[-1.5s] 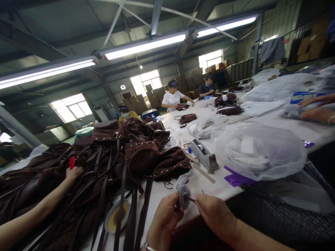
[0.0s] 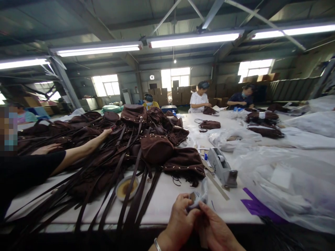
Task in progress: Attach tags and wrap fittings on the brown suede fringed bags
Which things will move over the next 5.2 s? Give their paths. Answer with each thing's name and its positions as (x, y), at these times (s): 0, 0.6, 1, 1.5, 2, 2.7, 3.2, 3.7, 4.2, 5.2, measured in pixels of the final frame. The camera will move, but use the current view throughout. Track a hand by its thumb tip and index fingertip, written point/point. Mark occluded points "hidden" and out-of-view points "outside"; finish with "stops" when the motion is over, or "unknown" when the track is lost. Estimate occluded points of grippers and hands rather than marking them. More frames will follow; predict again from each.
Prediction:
coiled strap in plastic wrap: (196, 199) (192, 197) (194, 201) (191, 208) (193, 208) (189, 207) (192, 210) (190, 208) (193, 206) (190, 192)
left hand: (197, 211)/(199, 209) (193, 204)/(190, 209) (193, 210)/(191, 210) (196, 216)/(197, 212) (196, 215)/(197, 215) (198, 213)/(194, 217) (199, 216)/(198, 217) (196, 214)/(193, 216) (202, 212)/(199, 214) (188, 199)/(189, 199)
right hand: (199, 202)/(195, 201) (205, 217)/(201, 208) (201, 222)/(192, 225) (192, 201)/(193, 209) (195, 201)/(193, 209) (194, 210)/(194, 215) (200, 212)/(195, 214) (196, 205)/(197, 213) (200, 215)/(190, 208) (236, 163)/(237, 169)

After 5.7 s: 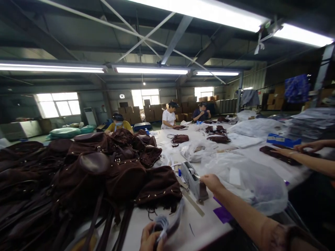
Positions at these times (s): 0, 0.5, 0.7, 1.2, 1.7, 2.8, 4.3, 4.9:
coiled strap in plastic wrap: (166, 227) (166, 227) (165, 226) (166, 230) (170, 228) (169, 240) (176, 211) (176, 211)
brown suede fringed bag: (159, 187) (159, 187) (159, 187) (159, 187) (159, 187) (159, 187) (163, 183) (166, 186)
piece of clear tape: (199, 178) (203, 186) (206, 190) (170, 242) (172, 240) hidden hidden hidden
right hand: (201, 179)/(203, 184) (206, 188)/(206, 192) (206, 194)/(206, 199) (170, 240)/outside (169, 238)/(180, 248) (170, 245)/outside (191, 237)/(187, 231) (190, 237)/(186, 231)

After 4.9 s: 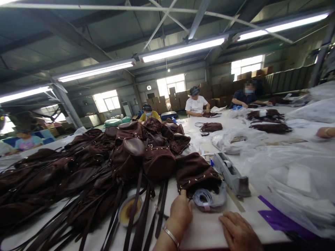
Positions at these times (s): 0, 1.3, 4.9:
left hand: (187, 203)/(187, 194) (192, 248)/(194, 236) unknown
right hand: (225, 226)/(220, 220) (207, 235)/(204, 240) (303, 183)/(295, 183)

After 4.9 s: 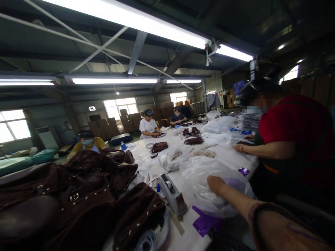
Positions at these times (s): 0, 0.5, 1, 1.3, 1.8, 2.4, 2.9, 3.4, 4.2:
brown suede fringed bag: hidden hidden (137, 217) (133, 222) (130, 225) (122, 231) (120, 235) (122, 235) (126, 230)
clear plastic strap sleeve: hidden hidden (192, 240) outside outside outside outside outside outside

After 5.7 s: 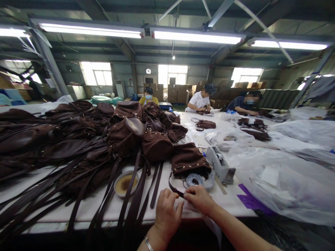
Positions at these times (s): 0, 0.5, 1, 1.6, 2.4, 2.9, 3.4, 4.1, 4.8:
clear plastic strap sleeve: (210, 224) (201, 223) (191, 220) (184, 212) (180, 207) (179, 208) (182, 211) (183, 211) (181, 195)
left hand: (179, 201)/(179, 198) (177, 201)/(180, 205) (173, 198)/(176, 201) (171, 189)/(174, 191) (170, 183)/(172, 186) (172, 183)/(173, 185) (169, 178)/(171, 180) (175, 194)/(173, 192) (172, 176)/(173, 176)
right hand: (186, 196)/(186, 201) (181, 198)/(181, 201) (181, 196)/(179, 201) (181, 192)/(171, 185) (177, 182)/(176, 185) (178, 181)/(177, 183) (178, 187)/(180, 196) (176, 181)/(174, 182) (192, 212)/(188, 216)

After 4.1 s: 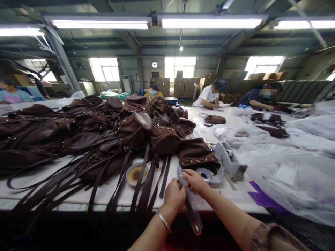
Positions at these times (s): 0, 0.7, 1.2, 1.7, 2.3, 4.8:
clear plastic strap sleeve: (191, 202) (189, 187) (186, 189) (188, 187) (196, 188) (185, 188)
left hand: (183, 186)/(181, 184) (180, 169)/(181, 170) (181, 172)/(179, 173) (184, 170)/(185, 173) (181, 167)/(182, 169) (180, 169)/(180, 169)
right hand: (184, 174)/(182, 175) (200, 204)/(195, 207) (191, 206)/(190, 206) (192, 207)/(191, 205) (204, 200)/(207, 203) (195, 207)/(191, 208)

